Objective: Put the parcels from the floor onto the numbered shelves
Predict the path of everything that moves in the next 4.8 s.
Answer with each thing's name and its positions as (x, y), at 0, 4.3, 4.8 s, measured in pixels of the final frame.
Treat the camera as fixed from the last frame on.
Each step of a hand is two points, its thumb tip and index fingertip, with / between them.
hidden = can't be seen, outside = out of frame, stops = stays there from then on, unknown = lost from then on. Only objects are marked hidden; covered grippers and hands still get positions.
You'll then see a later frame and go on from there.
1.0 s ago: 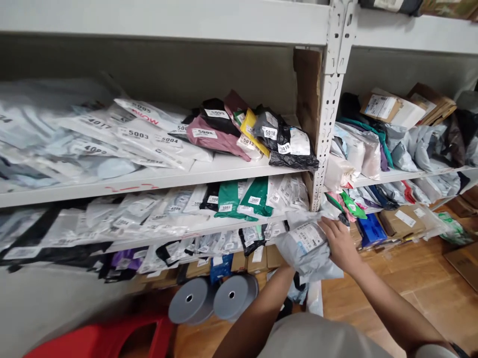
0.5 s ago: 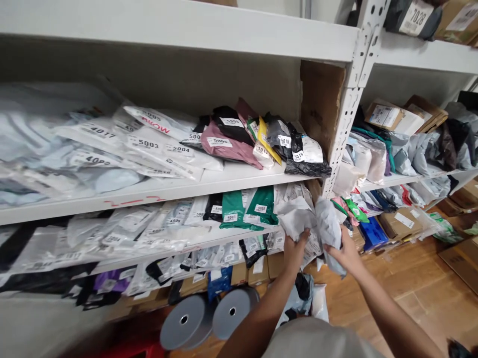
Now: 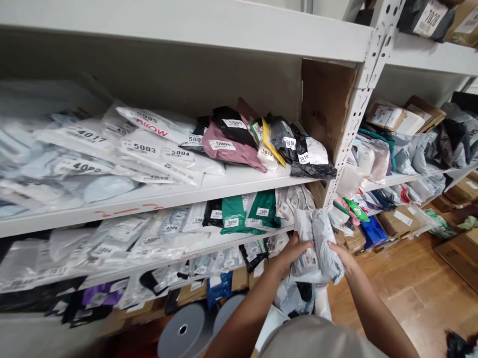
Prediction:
bunch of light grey mailer bags: (315, 247) hidden (303, 127)
black and dark grey parcels: (300, 149) (270, 148) (272, 146)
right hand: (324, 245)/(323, 238) (266, 136)/(272, 135) unknown

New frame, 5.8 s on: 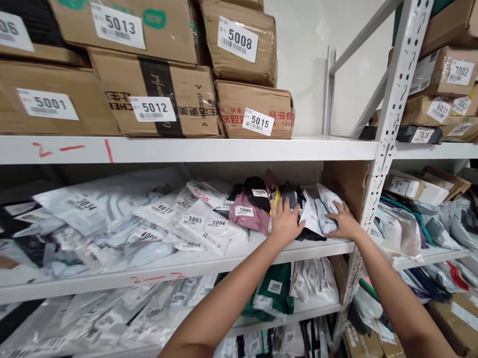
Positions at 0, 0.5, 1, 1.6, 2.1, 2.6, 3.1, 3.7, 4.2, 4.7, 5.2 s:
yellow parcel: (275, 204) (275, 204) (275, 203) (286, 201) (288, 201) (287, 199) (287, 201) (289, 210) (289, 210) (289, 210) (291, 204)
green and white parcel: hidden hidden hidden (277, 208) (275, 205) (274, 199) (273, 206) (270, 216) (270, 216) (270, 216) (279, 209)
pink parcel labelled 5008: (249, 214) (249, 214) (240, 208) (258, 222) (258, 219) (259, 226) (249, 228) (237, 217) (242, 215) (238, 234) (247, 236)
black parcel labelled 5009: (257, 192) (257, 192) (252, 189) (249, 192) (251, 191) (254, 192) (252, 202) (253, 197) (256, 194) (249, 202) (254, 197)
white parcels labelled 5003 to 5005: (205, 212) (205, 212) (205, 212) (205, 212) (205, 212) (205, 212) (197, 219) (213, 222) (211, 223) (194, 216) (194, 216)
left hand: (302, 222)/(297, 207) (318, 204)/(318, 206) (275, 199)/(279, 197) (271, 205)/(275, 205) (263, 210)/(268, 191) (262, 210)/(266, 211) (227, 201)/(240, 190) (216, 206)/(220, 211) (210, 217)/(218, 221) (234, 230)/(235, 218) (262, 212)/(265, 216)
right hand: (326, 238)/(326, 217) (325, 219)/(333, 211) (263, 235)/(259, 224) (277, 229)/(283, 218) (272, 227)/(281, 217) (275, 211)/(277, 207) (271, 230)/(279, 212) (243, 218)/(238, 212) (243, 220)/(242, 217) (260, 242)/(259, 228) (282, 228)/(288, 221)

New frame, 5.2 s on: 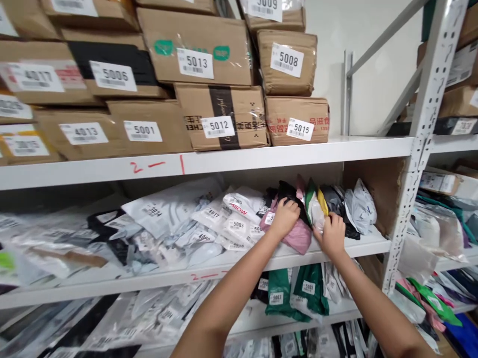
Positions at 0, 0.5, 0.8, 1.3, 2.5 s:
yellow parcel: (322, 202) (321, 202) (323, 201) (322, 204) (325, 211)
left hand: (296, 211)/(298, 214) (307, 213)/(315, 207) (302, 216)/(303, 217) (317, 226)/(307, 220) (325, 218)/(320, 199)
right hand: (315, 226)/(319, 219) (316, 234)/(319, 215) (317, 223)/(320, 214) (318, 224)/(317, 213) (334, 228)/(335, 237)

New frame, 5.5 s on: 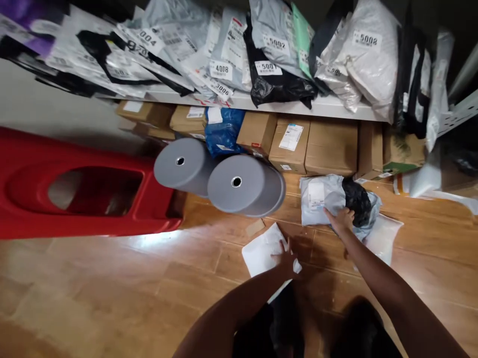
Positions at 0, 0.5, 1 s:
flat white envelope: (266, 257) (296, 250) (301, 224)
grey mailer bag with white label: (324, 200) (371, 225) (373, 229)
left hand: (298, 283)/(298, 256) (273, 242)/(265, 240) (283, 231)/(287, 216)
right hand: (325, 212)/(342, 209) (373, 232)/(381, 223) (384, 244)/(384, 239)

